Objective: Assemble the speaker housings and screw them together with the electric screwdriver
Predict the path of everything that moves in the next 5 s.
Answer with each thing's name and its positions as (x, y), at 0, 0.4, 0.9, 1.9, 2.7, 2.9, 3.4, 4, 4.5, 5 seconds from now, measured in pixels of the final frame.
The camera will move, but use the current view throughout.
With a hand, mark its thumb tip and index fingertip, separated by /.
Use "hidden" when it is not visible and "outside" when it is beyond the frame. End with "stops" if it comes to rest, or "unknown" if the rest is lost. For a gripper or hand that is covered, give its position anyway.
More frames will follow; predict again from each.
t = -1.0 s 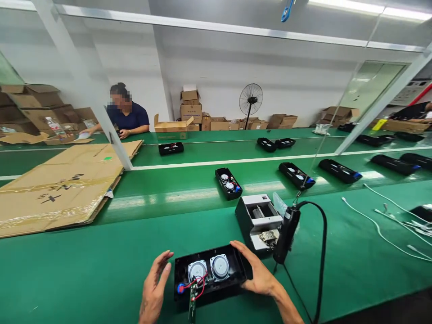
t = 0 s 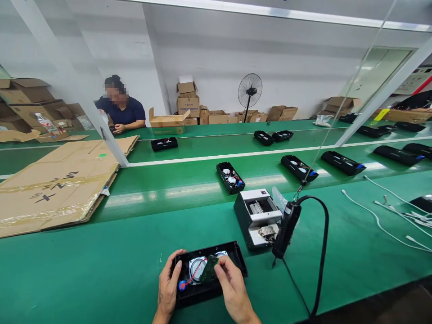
black speaker housing: (208, 272) (208, 272) (210, 270) (211, 269) (211, 266) (211, 266) (211, 267) (211, 267) (207, 253) (206, 253)
left hand: (179, 259)/(183, 252) (180, 261)/(180, 252) (194, 265)/(201, 267) (185, 290)/(195, 279) (195, 287)/(198, 280) (198, 289)/(198, 281) (190, 287)/(198, 281) (194, 287)/(200, 279) (198, 264)/(190, 258) (198, 264)/(189, 257)
right hand: (217, 262)/(215, 274) (217, 255)/(215, 266) (214, 257)/(213, 268) (211, 283)/(204, 287) (203, 298)/(198, 289) (206, 287)/(199, 282) (207, 281)/(198, 285) (207, 293)/(199, 290) (203, 260)/(196, 250) (206, 258)/(198, 250)

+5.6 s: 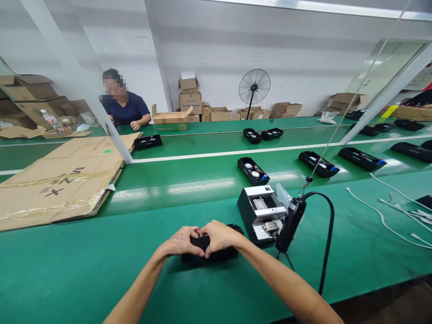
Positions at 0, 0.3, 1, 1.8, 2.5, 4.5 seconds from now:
black speaker housing: (211, 246) (212, 246) (211, 247) (215, 260) (213, 261) (220, 248)
black electric screwdriver: (291, 224) (291, 224) (291, 224) (291, 224) (326, 241) (242, 249)
left hand: (204, 256)/(195, 250) (206, 257)/(195, 251) (204, 261)/(197, 252) (208, 280)/(203, 277) (207, 277)/(201, 277) (220, 266)/(217, 262)
right hand: (209, 260)/(204, 246) (208, 259)/(203, 247) (206, 259)/(200, 241) (261, 233)/(265, 224) (299, 229)/(311, 228) (216, 253)/(222, 246)

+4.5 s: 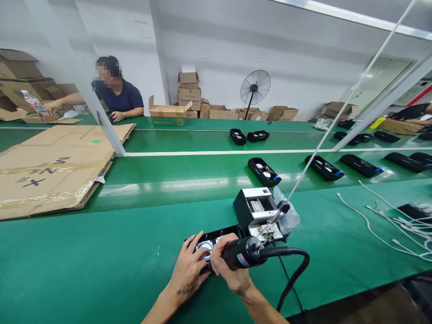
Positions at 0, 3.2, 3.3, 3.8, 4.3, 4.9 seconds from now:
black speaker housing: (213, 249) (210, 251) (209, 253) (206, 256) stops
black electric screwdriver: (240, 254) hidden (311, 265) (293, 255) (317, 257) (309, 242)
left hand: (213, 267)/(209, 263) (203, 265)/(199, 267) (199, 268)/(196, 269) (215, 264)/(216, 260) (215, 268)/(216, 263) (216, 268)/(215, 263)

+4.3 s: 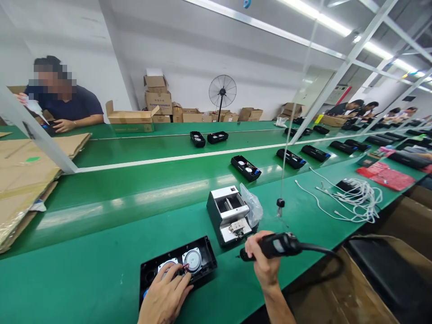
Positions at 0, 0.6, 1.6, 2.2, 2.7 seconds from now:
black electric screwdriver: (272, 247) (262, 235) (235, 256) (246, 260) (256, 271)
right hand: (250, 235)/(258, 237) (241, 229)/(247, 226) (210, 256)/(215, 251) (220, 257)/(224, 253) (232, 265)/(234, 263)

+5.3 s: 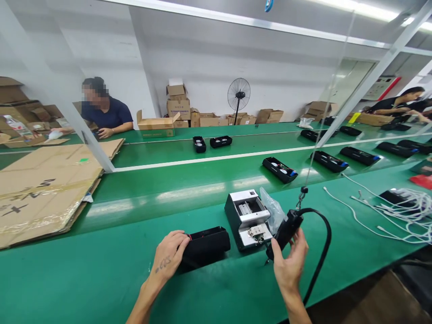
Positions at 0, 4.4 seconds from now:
black speaker housing: (201, 249) (200, 186)
black electric screwdriver: (284, 234) (275, 228)
left hand: (187, 237)/(190, 243) (168, 273)/(172, 260)
right hand: (272, 236)/(293, 227) (196, 263)/(190, 259)

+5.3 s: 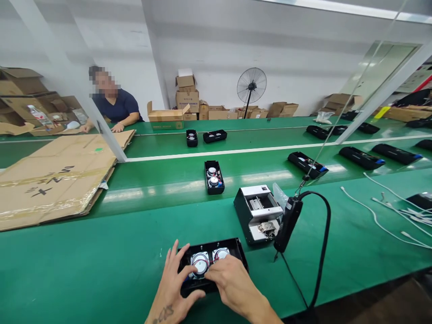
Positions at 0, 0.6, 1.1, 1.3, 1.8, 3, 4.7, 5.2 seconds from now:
black speaker housing: (211, 266) (213, 266) (208, 248) (208, 245) (209, 247) (212, 256) (216, 249) (217, 251)
black electric screwdriver: (288, 225) (288, 225) (288, 225) (288, 225) (288, 225) (297, 233) (232, 254) (227, 264)
left hand: (198, 283)/(196, 271) (205, 287)/(201, 277) (199, 266)/(194, 256) (199, 261)/(195, 250) (203, 261)/(192, 254) (206, 279)/(200, 273) (218, 268)/(220, 254) (215, 265)/(219, 253)

